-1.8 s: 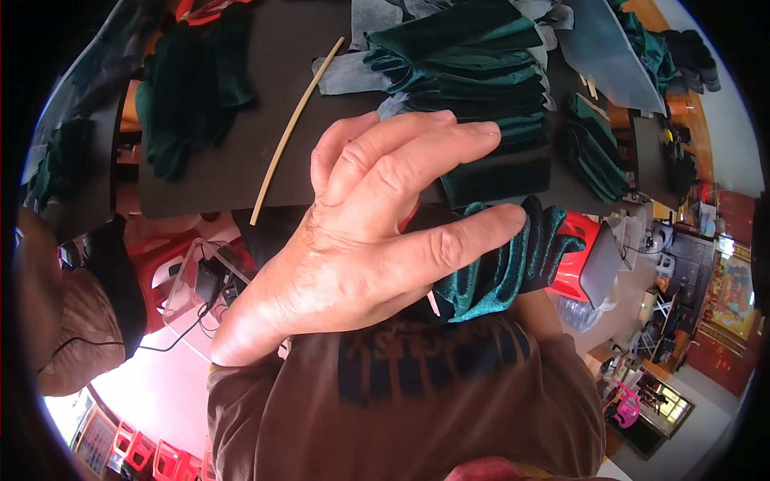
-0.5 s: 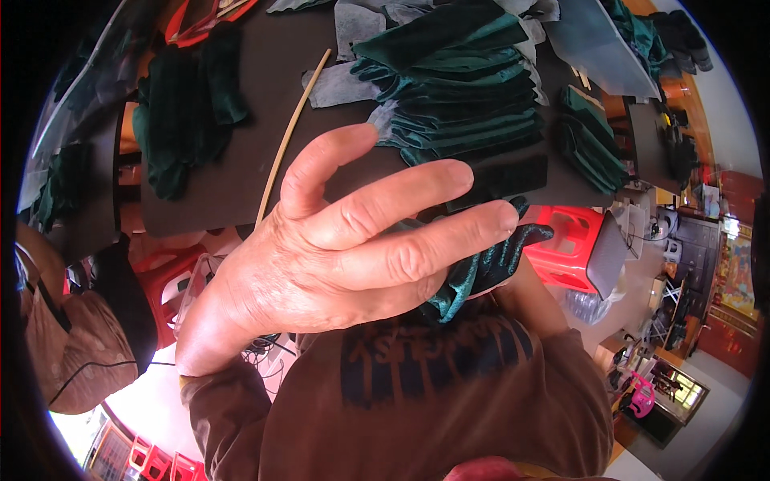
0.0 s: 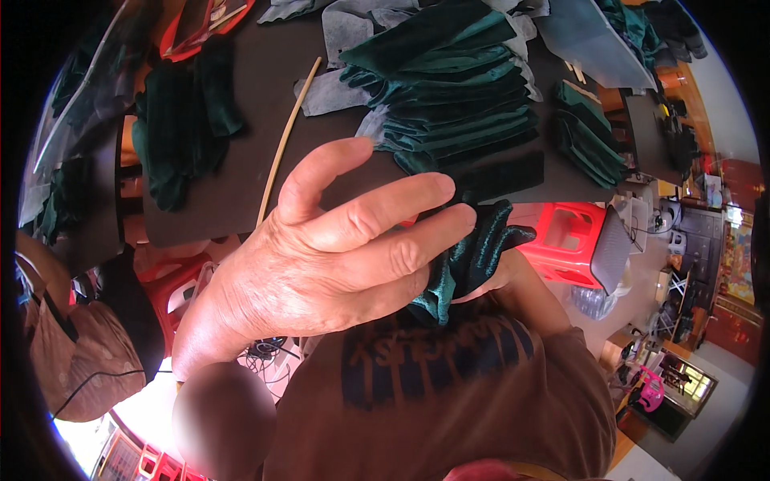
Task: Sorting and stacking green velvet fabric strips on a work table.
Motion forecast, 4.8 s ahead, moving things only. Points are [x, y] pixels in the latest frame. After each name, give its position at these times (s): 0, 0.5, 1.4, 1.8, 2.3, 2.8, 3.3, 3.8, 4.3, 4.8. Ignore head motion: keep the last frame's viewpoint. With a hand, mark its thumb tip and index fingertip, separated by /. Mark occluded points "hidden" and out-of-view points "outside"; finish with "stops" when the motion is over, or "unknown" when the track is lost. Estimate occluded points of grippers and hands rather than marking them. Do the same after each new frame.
bundle of green velvet strips: [472, 255] [469, 237] [543, 154] [597, 66] [615, 80] [628, 86] [601, 110] [630, 104] [623, 82] [607, 131]
left hand: [384, 259]/[390, 274] [408, 271]/[467, 266] [517, 200]/[512, 152] [596, 79]/[582, 61] [611, 81]/[600, 62] [612, 79]/[617, 67] [582, 97]/[600, 98] [625, 88]/[635, 89] [652, 89]/[642, 78] [587, 129]/[602, 127]
right hand: [437, 282]/[399, 243] [451, 301]/[402, 268] [564, 220]/[528, 138] [628, 147]/[632, 143] [577, 105]/[582, 97] [594, 129]/[596, 124] [590, 165]/[600, 150] [576, 172]/[592, 146] [576, 173]/[592, 148] [580, 171]/[599, 150]

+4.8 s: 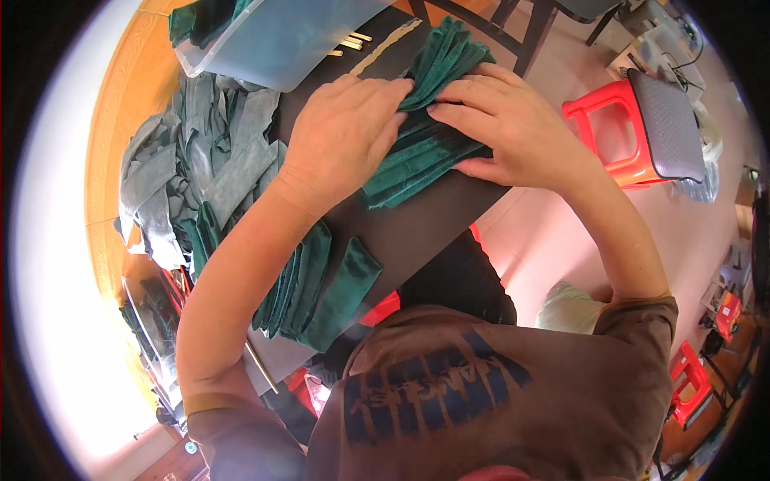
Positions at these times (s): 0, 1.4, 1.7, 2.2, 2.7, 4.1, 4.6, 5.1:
bundle of green velvet strips: [431, 72] [384, 115] [388, 120] [391, 111] [370, 45] [319, 55] stops
stack of green velvet strips: [419, 154] [388, 145] [393, 149] [396, 125] [374, 58] [333, 68] stops
left hand: [395, 118]/[409, 86] [365, 176]/[370, 96] [370, 195]/[360, 89] [346, 166]/[343, 99] [323, 97]/[334, 57] [265, 192]/[245, 141] [296, 356]/[289, 350] [325, 384]/[313, 381]
right hand: [463, 158]/[443, 116] [435, 145]/[411, 93] [442, 149]/[400, 86] [458, 111]/[419, 71] [440, 48]/[399, 21] [427, 49]/[369, 6] [556, 450]/[569, 422] unknown

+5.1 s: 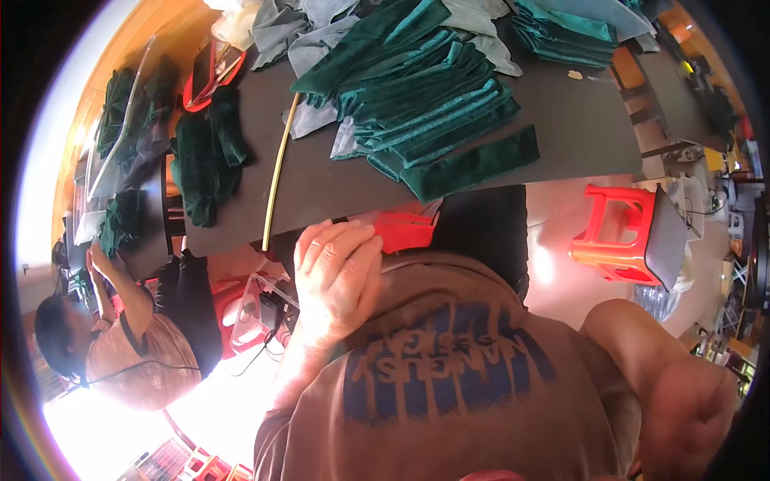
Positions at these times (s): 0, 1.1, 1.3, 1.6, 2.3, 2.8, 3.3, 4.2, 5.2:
green velvet strip: [474, 164] [496, 151] [506, 181] [516, 191] [484, 88] [464, 73] [460, 72] [454, 23] [496, 94]
green velvet strip: [351, 51] [351, 51] [351, 51] [351, 51] [370, 43] [380, 39] [389, 20] [396, 18] [485, 78]
left hand: [371, 257]/[378, 239] [417, 182]/[426, 169] [437, 243]/[461, 222] [445, 258]/[469, 234] [351, 77]/[344, 43] [356, 48]/[361, 28] [337, 37]/[354, 7] [344, 37]/[359, 9] [384, 64]/[389, 41]

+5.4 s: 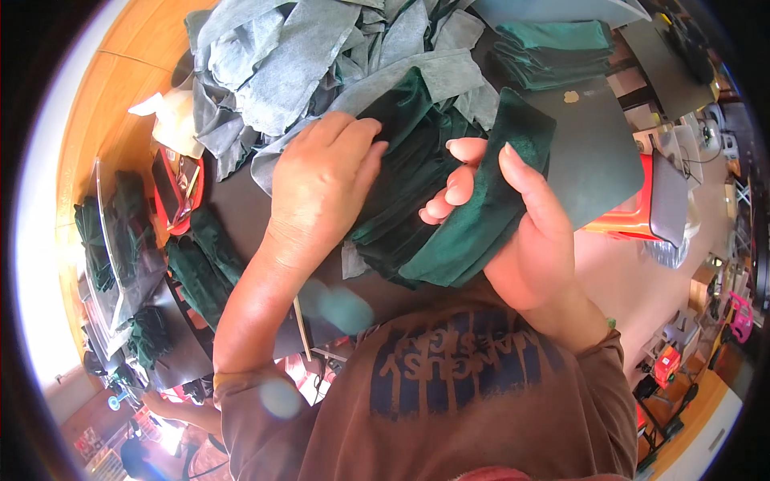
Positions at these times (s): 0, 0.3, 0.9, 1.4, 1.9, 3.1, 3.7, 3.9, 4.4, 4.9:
green velvet strip: [491, 202] [486, 200] [472, 190] [478, 204] [476, 206] [466, 221] [454, 219] [442, 220] [454, 236] [446, 237]
green velvet strip: [484, 202] [481, 193] [455, 173] hidden hidden hidden hidden hidden hidden hidden
green velvet strip: [391, 118] [393, 119] [365, 135] [487, 199] [484, 204] hidden hidden hidden hidden hidden
green velvet strip: hidden hidden hidden [396, 121] [397, 115] [463, 210] [447, 208] [436, 209] hidden hidden
green velvet strip: hidden hidden hidden hidden hidden [377, 148] [347, 144] [382, 150] [452, 228] [445, 231]
left hand: [377, 153]/[372, 128] [366, 142]/[365, 131] [352, 214]/[337, 189] [359, 163]/[364, 133] [374, 154]/[372, 138] [350, 181]/[344, 163] [318, 169]/[318, 162] [357, 211]/[353, 190] [366, 208]/[361, 186] [342, 173]/[337, 162]
right hand: [516, 147]/[456, 144] [502, 148]/[450, 149] [471, 173]/[394, 137] [498, 162]/[439, 153] [490, 163]/[445, 161] [481, 173]/[437, 167] [455, 186]/[420, 173] [436, 184]/[398, 184] [465, 189]/[428, 184] [457, 195]/[421, 193]

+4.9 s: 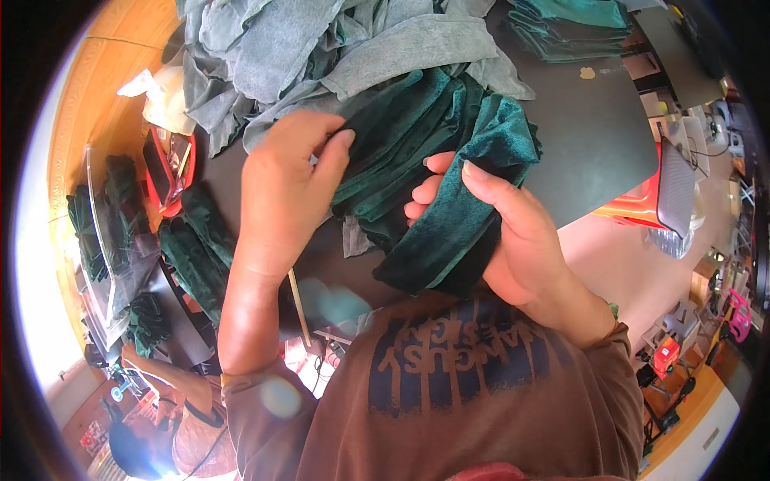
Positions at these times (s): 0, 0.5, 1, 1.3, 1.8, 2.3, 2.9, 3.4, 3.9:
green velvet strip: [460, 210] [472, 189] [467, 213] [464, 217] [474, 204] [481, 208] [488, 208] [478, 242] [471, 242]
green velvet strip: [373, 120] [468, 183] [467, 210] [464, 213] hidden hidden hidden hidden hidden
green velvet strip: hidden [378, 135] [378, 135] [399, 116] [429, 155] [479, 222] [489, 220] [475, 268] [463, 281]
left hand: [344, 141]/[338, 129] [433, 252]/[447, 214] [388, 145]/[376, 128] [378, 137]/[373, 127] [407, 233]/[408, 214] [420, 269]/[429, 254] [438, 267]/[423, 216] [431, 303]/[442, 275] [446, 325]/[449, 301]
right hand: [473, 164]/[432, 162] [513, 145]/[433, 150] [480, 174]/[443, 162] [477, 176]/[441, 167] [483, 145]/[435, 152] [440, 272]/[416, 196] [441, 262]/[428, 189] [433, 310]/[412, 222] [425, 329]/[408, 219]

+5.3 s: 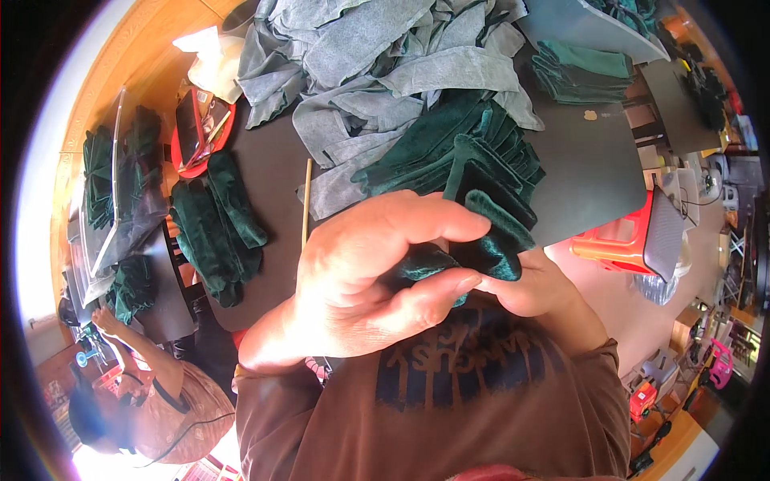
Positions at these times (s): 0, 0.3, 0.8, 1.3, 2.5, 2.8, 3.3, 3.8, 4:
green velvet strip: [481, 234] [468, 232] [470, 226] [480, 225] [470, 249] [459, 252] [458, 252] [486, 241] [482, 250]
left hand: [466, 294]/[466, 232] [444, 272]/[459, 248] [385, 323]/[384, 270] [454, 343]/[466, 298] [468, 302]/[476, 258] [452, 298]/[437, 235] [450, 312]/[438, 290] [452, 398]/[459, 380] [490, 334]/[492, 310]
right hand: [459, 280]/[429, 224] [451, 276]/[410, 227] [466, 269]/[406, 206] [466, 277]/[407, 214] [466, 304]/[410, 270] [458, 310]/[410, 278] [458, 311]/[408, 256] [467, 275]/[422, 234] [460, 294]/[425, 262]

